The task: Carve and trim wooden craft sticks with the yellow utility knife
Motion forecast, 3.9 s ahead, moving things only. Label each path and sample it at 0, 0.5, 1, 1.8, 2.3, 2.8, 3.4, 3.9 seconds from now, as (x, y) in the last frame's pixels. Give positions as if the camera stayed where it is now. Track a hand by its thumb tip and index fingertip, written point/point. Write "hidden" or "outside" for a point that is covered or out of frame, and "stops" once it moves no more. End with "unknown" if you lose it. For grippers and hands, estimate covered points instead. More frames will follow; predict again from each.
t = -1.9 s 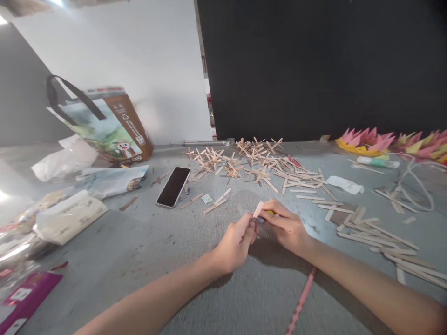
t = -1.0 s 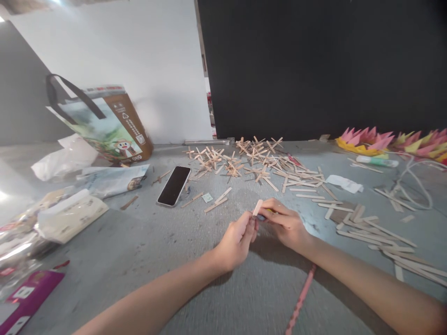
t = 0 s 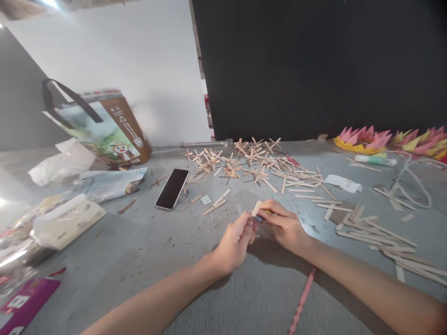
wooden craft stick: (255, 211) (255, 210) (254, 212) (237, 202) (235, 199) (234, 199) (230, 199) (237, 193)
yellow utility knife: (263, 216) (263, 216) (263, 217) (268, 210) (261, 216) (259, 215) (260, 217) (269, 199)
left hand: (252, 221)/(253, 234) (251, 220)/(252, 234) (251, 221)/(251, 235) (238, 209)/(239, 223) (238, 204)/(239, 206) (235, 199)/(234, 208) (233, 199)/(231, 211) (242, 194)/(237, 204)
right hand: (265, 219)/(252, 215) (264, 218)/(251, 216) (264, 219)/(251, 215) (270, 211)/(256, 205) (264, 219)/(252, 211) (261, 222)/(248, 215) (262, 223)/(248, 216) (271, 203)/(259, 200)

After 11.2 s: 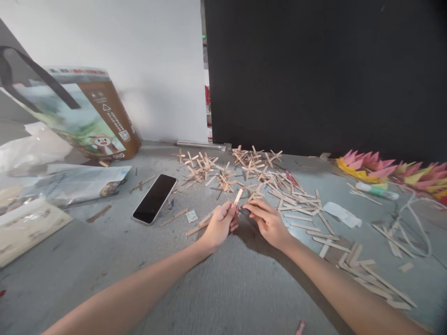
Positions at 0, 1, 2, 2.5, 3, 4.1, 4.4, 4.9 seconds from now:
wooden craft stick: (237, 198) (241, 201) (244, 203) stops
left hand: (237, 204)/(236, 215) (243, 208)/(237, 217) (244, 209)/(242, 218) (244, 210)/(239, 218) (242, 209)/(242, 217) stops

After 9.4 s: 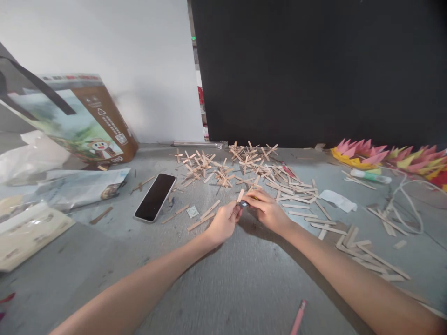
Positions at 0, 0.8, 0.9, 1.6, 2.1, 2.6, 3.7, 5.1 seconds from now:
wooden craft stick: (240, 197) (240, 198) (241, 198) (242, 198) (242, 200) (241, 199) (240, 196) (232, 192)
left hand: (244, 205)/(239, 216) (245, 205)/(242, 219) (245, 205)/(243, 219) (245, 206)/(244, 218) (246, 208)/(243, 221) (245, 208)/(243, 220) (244, 205)/(240, 218) (238, 201)/(232, 186)

